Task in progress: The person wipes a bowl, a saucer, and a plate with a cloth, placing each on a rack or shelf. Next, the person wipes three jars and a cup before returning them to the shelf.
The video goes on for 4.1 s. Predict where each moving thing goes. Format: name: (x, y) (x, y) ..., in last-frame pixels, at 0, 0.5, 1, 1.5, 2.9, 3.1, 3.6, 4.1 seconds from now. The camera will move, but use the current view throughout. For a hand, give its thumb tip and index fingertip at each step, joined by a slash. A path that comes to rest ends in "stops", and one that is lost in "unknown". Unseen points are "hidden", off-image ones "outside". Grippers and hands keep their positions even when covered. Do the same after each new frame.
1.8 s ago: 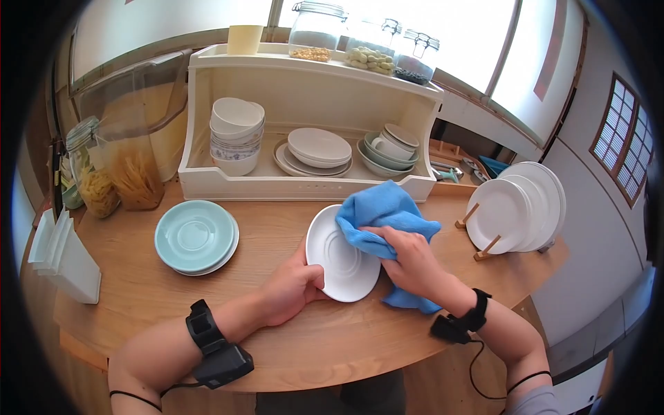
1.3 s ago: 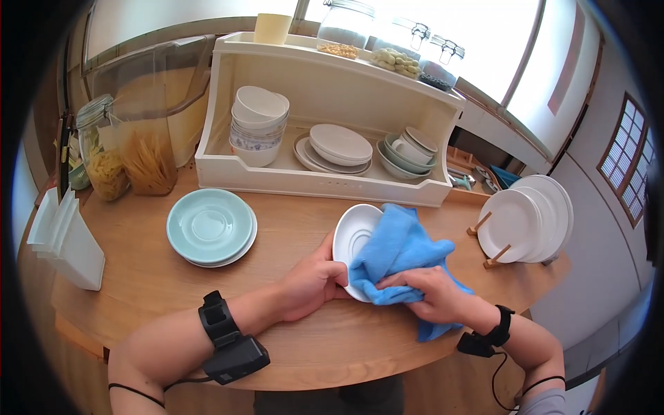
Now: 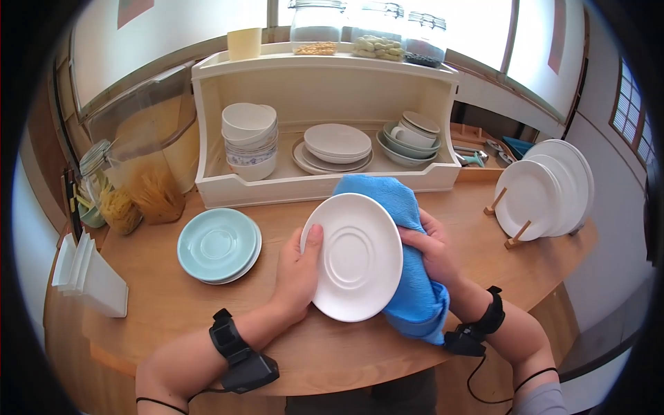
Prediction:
blue cloth: (408, 259) (379, 297) (396, 238) (405, 292) (414, 306) (411, 306) stops
white saucer: (351, 257) (311, 232) (369, 296) (330, 256) (342, 133) (339, 126) (334, 138) (341, 137)
left hand: (315, 225)/(332, 230) (286, 217)/(309, 219) (343, 244)/(354, 254) (304, 222)/(326, 228) (314, 120)/(318, 134) (313, 110)/(312, 127) (306, 129)/(298, 142) (267, 169)/(240, 177)
right hand: (397, 227)/(384, 207) (354, 277)/(341, 251) (388, 234)/(376, 219) (394, 275)/(385, 246) (407, 290)/(397, 286) stops

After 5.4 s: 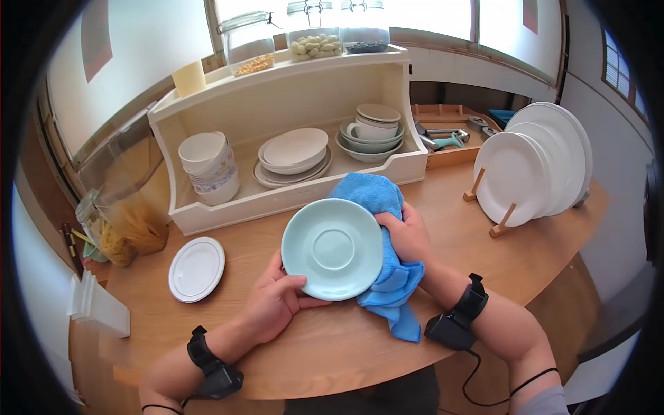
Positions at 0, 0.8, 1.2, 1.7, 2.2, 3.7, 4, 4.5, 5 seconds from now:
blue cloth: (387, 254) (354, 253) (355, 243) (344, 239) (391, 227) (360, 345) (375, 266) (361, 322) (355, 320)
light blue saucer: (332, 249) (325, 252) (319, 249) (334, 297) (329, 299) (299, 263) (328, 283) (273, 252) (263, 195)
left hand: (305, 275)/(305, 242) (310, 290)/(294, 237) (304, 287)/(297, 243) (311, 299)/(310, 252) (291, 273)/(305, 261) (253, 250)/(278, 251) (281, 256)/(305, 263) (239, 241)/(262, 241) (226, 182)/(242, 187)
right hand: (375, 217)/(372, 207) (340, 239)/(339, 225) (349, 287)/(338, 274) (338, 295)/(312, 280) (399, 210)/(392, 204) (322, 299)/(308, 283) (354, 251)/(343, 232) (333, 300)/(316, 285) (337, 289)/(336, 285)

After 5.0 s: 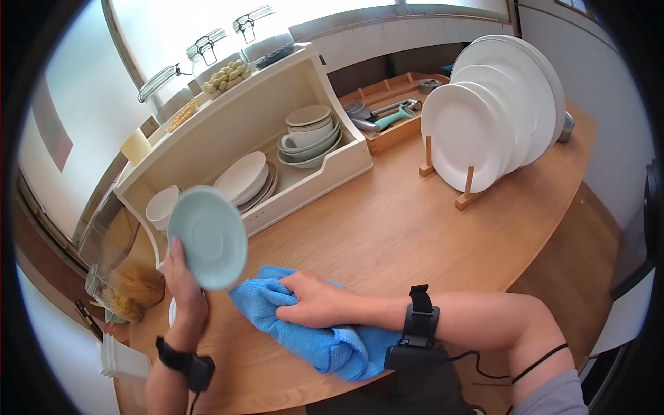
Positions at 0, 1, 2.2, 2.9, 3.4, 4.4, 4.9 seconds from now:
blue cloth: (309, 334) (313, 334) (295, 335) (289, 276) (283, 259) (263, 257) (312, 231)
light blue saucer: (206, 238) (230, 177) (243, 173) stops
small white plate with lined rim: (173, 311) (173, 311) (186, 312) (266, 281) (246, 273) (265, 295) (252, 299)
left hand: (172, 238)/(190, 236) (208, 181)/(210, 196) (175, 314)/(175, 317) (259, 301)/(261, 267) (253, 301)/(248, 265) (269, 314)/(261, 274) (223, 288)/(237, 277)
right hand: (282, 309)/(285, 303) (280, 315)/(283, 309) (268, 322)/(273, 311) (273, 249)/(278, 225) (306, 295)/(272, 288) (279, 287)/(251, 270) (317, 221)/(305, 206)

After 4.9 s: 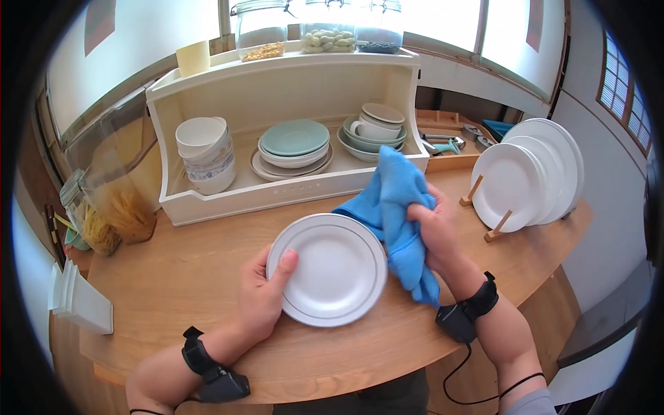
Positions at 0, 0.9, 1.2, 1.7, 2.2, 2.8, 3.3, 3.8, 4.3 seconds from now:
blue cloth: (397, 218) (361, 217) (374, 340) (358, 219) (384, 262) (363, 316) (370, 318) (361, 320) (364, 318)
small white plate with lined rim: (327, 270) (352, 290) (324, 259) (348, 289) (314, 261) (264, 227) (273, 169) (285, 129) (287, 136)
left hand: (289, 249)/(300, 241) (313, 252)/(323, 250) (281, 237)/(294, 238) (314, 251)/(324, 252) (278, 234)/(291, 238) (234, 217)/(247, 216) (242, 154)/(247, 157) (265, 110)/(262, 123) (270, 128)/(262, 137)
right hand: (406, 211)/(398, 193) (374, 251)/(363, 224) (334, 298)/(319, 262) (363, 247)/(355, 220) (379, 244)/(366, 221) (351, 295)/(330, 283) (352, 295)/(339, 287) (347, 298)/(325, 282) (351, 296)/(334, 286)

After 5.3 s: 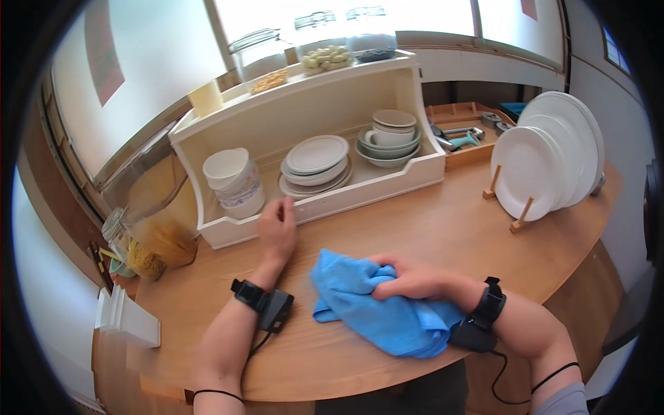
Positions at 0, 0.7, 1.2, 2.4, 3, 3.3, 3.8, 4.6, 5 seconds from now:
blue cloth: (379, 309) (372, 284) (393, 301) (394, 298) (406, 271) (372, 246) (373, 253) (387, 245) (359, 265)
small white bowl with blue motif: (225, 166) (225, 166) (225, 166) (211, 146) (351, 264) (348, 264) (339, 263) (329, 266) (361, 332)
left hand: (289, 198)/(288, 208) (309, 210)/(303, 225) (289, 206)/(292, 223) (201, 159)/(204, 154) (341, 285)/(346, 246) (344, 287)/(326, 237) (355, 305)/(324, 239) (317, 282)/(303, 240) (349, 301)/(334, 273)
right hand: (373, 299)/(349, 278) (362, 275)/(351, 253) (374, 283)/(359, 266) (373, 277)/(359, 261) (386, 238)/(380, 216) (377, 255)/(366, 230) (373, 296)/(345, 284) (412, 234)/(404, 234) (371, 282)/(358, 267)

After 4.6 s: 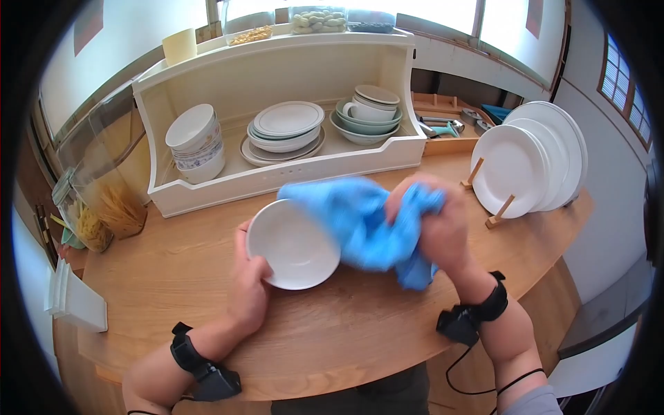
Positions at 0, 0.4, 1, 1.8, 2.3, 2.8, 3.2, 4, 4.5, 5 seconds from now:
blue cloth: (368, 223) (338, 245) (368, 247) (353, 284) (348, 289) (351, 289) (353, 286) (376, 248) (360, 229) (349, 253)
small white bowl with blue motif: (294, 244) (332, 325) (324, 293) (159, 257) (151, 256) stops
wider white bowl: (191, 128) (191, 128) (191, 128) (191, 128) (191, 128) (191, 127) (191, 104) (318, 237) (310, 241) (313, 254)
left hand: (279, 263)/(266, 211) (320, 287)/(303, 253) (301, 256)/(302, 246) (146, 239)/(146, 248) (140, 185)/(126, 192) (174, 138)/(170, 146) (167, 104)/(163, 108) (302, 281)/(302, 224) (309, 278)/(270, 209) (330, 298)/(295, 217)
right hand: (399, 214)/(390, 212) (350, 266)/(336, 247) (357, 253)/(346, 221) (346, 263)/(334, 252) (333, 301)/(327, 264) (334, 294)/(330, 266) (340, 281)/(336, 258) (352, 222)/(349, 204) (354, 234)/(355, 208) (345, 293)/(328, 276)

